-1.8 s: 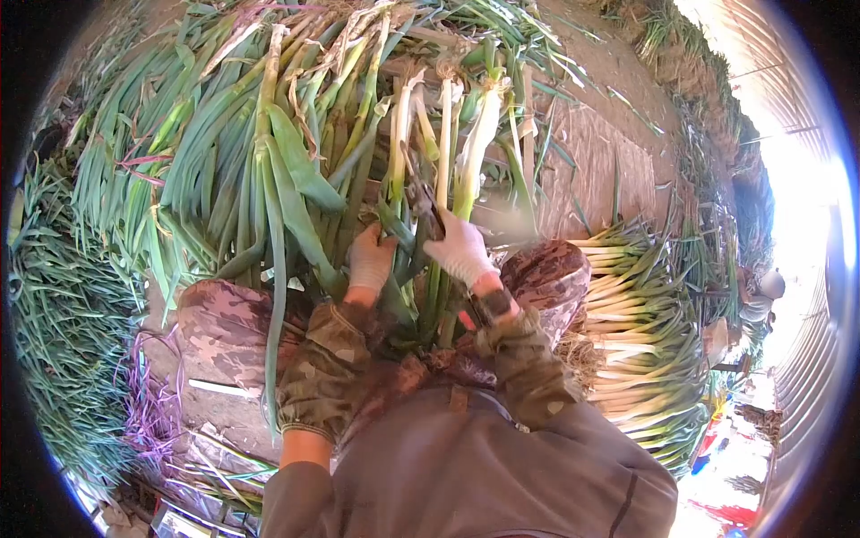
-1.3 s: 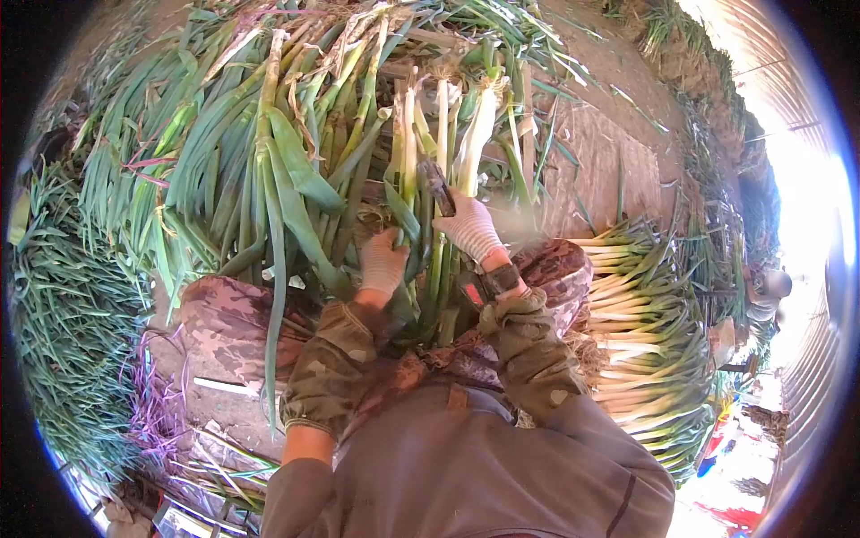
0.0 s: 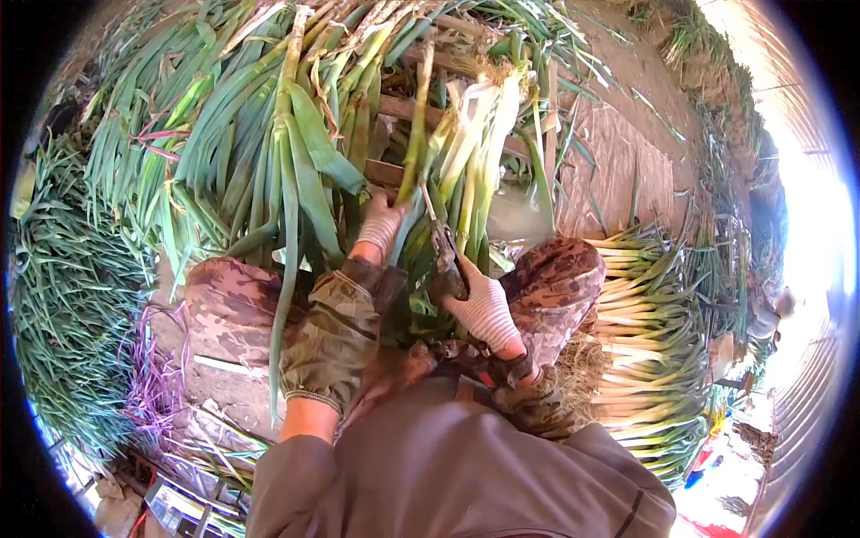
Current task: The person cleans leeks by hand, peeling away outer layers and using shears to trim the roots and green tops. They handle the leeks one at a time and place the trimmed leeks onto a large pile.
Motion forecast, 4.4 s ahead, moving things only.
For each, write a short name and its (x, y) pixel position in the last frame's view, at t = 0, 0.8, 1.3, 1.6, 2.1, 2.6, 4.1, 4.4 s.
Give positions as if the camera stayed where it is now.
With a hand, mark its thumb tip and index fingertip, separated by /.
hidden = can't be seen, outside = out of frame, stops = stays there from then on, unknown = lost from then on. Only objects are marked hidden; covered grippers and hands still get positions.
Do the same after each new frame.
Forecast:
metal trimming tool: (442, 249) (424, 242) (423, 193) (424, 165) (423, 122) (424, 97) (377, 218) (423, 245)
thin leek: (410, 168) (396, 185) (397, 182) (396, 180) (399, 175) (399, 171) (426, 172) (426, 172)
thick broad-leaved leek: (282, 128) (282, 128) (282, 128) (282, 128) (282, 128) (282, 128) (308, 148) (353, 189)
left hand: (411, 200)/(398, 195) (395, 208)/(394, 203) (393, 208)/(393, 206) (392, 209)/(395, 205) (387, 218)/(391, 209) (389, 213)/(393, 210) (323, 164)/(283, 149) (366, 217)/(329, 194)
right hand: (444, 296)/(460, 256) (428, 284)/(444, 243) (423, 229)/(439, 198) (424, 199)/(440, 174) (422, 151)/(437, 136) (416, 124)/(432, 115) (387, 271)/(397, 217) (423, 297)/(437, 246)

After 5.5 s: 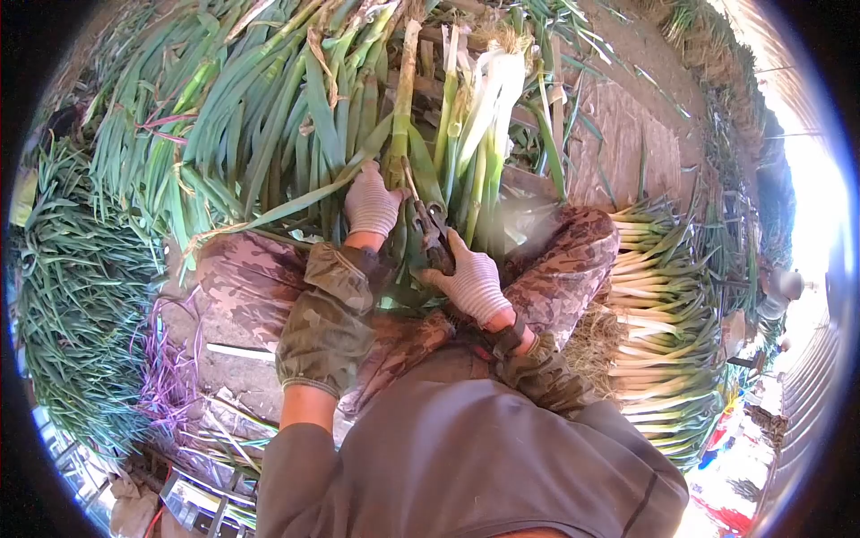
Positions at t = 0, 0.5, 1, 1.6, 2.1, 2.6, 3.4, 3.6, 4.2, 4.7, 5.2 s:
metal trimming tool: (430, 231) (428, 206) (425, 168) (414, 99) (414, 87) (489, 147) (431, 168) (433, 169) (417, 234) (411, 199) (398, 139)
thick broad-leaved leek: (396, 172) (396, 169) (398, 166) (398, 153) (403, 144) (452, 163) (447, 145) stops
slender leek with dry leaf: hidden hidden hidden hidden hidden hidden (314, 71) (355, 85) (361, 147) stops
left hand: (405, 191)/(375, 171) (406, 188)/(376, 170) (410, 186)/(382, 169) (412, 192)/(388, 168) (415, 189)/(397, 168) (449, 215)/(438, 185) (337, 77)/(335, 70) (354, 108)/(352, 108) (378, 183)/(367, 173) stops
right hand: (424, 276)/(452, 230) (416, 247)/(448, 217) (414, 205)/(446, 198) (399, 128)/(433, 130) (400, 112)/(429, 116) (470, 180)/(483, 187) (419, 212)/(447, 215) (424, 211)/(446, 212) (414, 282)/(443, 265) (404, 244)/(437, 232) (390, 177)/(420, 168)

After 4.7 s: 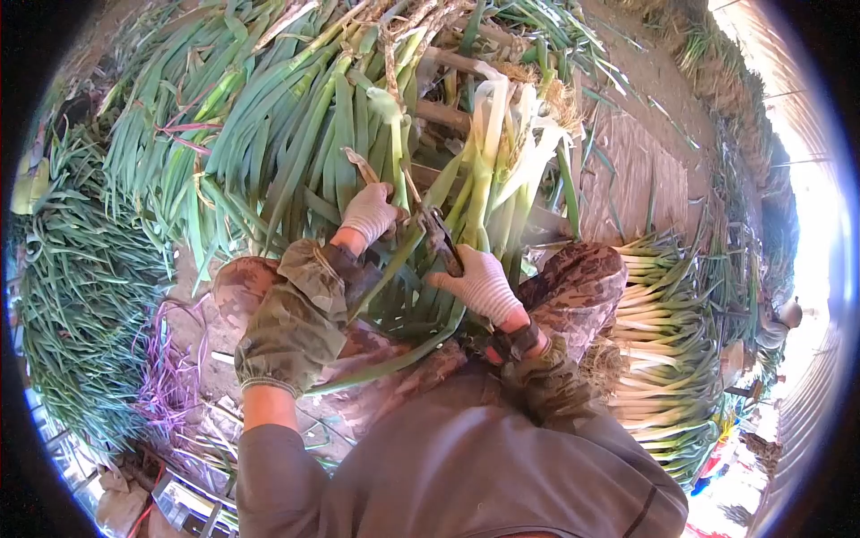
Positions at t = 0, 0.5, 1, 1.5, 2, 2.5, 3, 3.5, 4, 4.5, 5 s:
metal trimming tool: (437, 235) (427, 173) (423, 131) (419, 127) (467, 156) (485, 173) (425, 201) (456, 220) (451, 263) (440, 217) (434, 155)
slender leek with dry leaf: (399, 188) (402, 186) (404, 178) (407, 181) (449, 210) (444, 184) stops
leek with ragged skin: hidden hidden hidden hidden hidden hidden (310, 109) (397, 155) (408, 179) stops
left hand: (402, 212)/(392, 201) (404, 212)/(398, 201) (404, 215)/(398, 205) (407, 216)/(395, 202) (427, 245)/(422, 235) (411, 162)/(399, 145) (317, 110)/(312, 103) (382, 201)/(389, 169) (398, 238)/(398, 193) (399, 233)/(396, 193) (403, 231)/(396, 193)
right hand: (429, 279)/(459, 268) (417, 211)/(445, 203) (410, 163)/(439, 160) (408, 157)/(437, 154) (448, 187)/(472, 189) (463, 202)/(481, 208) (414, 249)/(442, 242) (442, 271)/(465, 256) (445, 309)/(471, 290) (428, 260)/(459, 248) (423, 191)/(453, 184)

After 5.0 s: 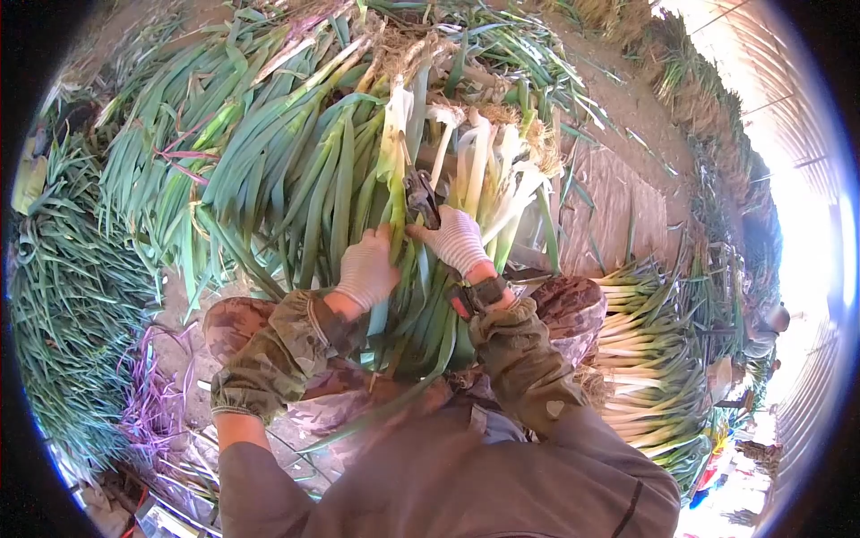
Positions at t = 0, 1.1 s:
metal trimming tool: (421, 196) (438, 240)
right hand: (409, 230)/(438, 224) (432, 274)/(452, 264)

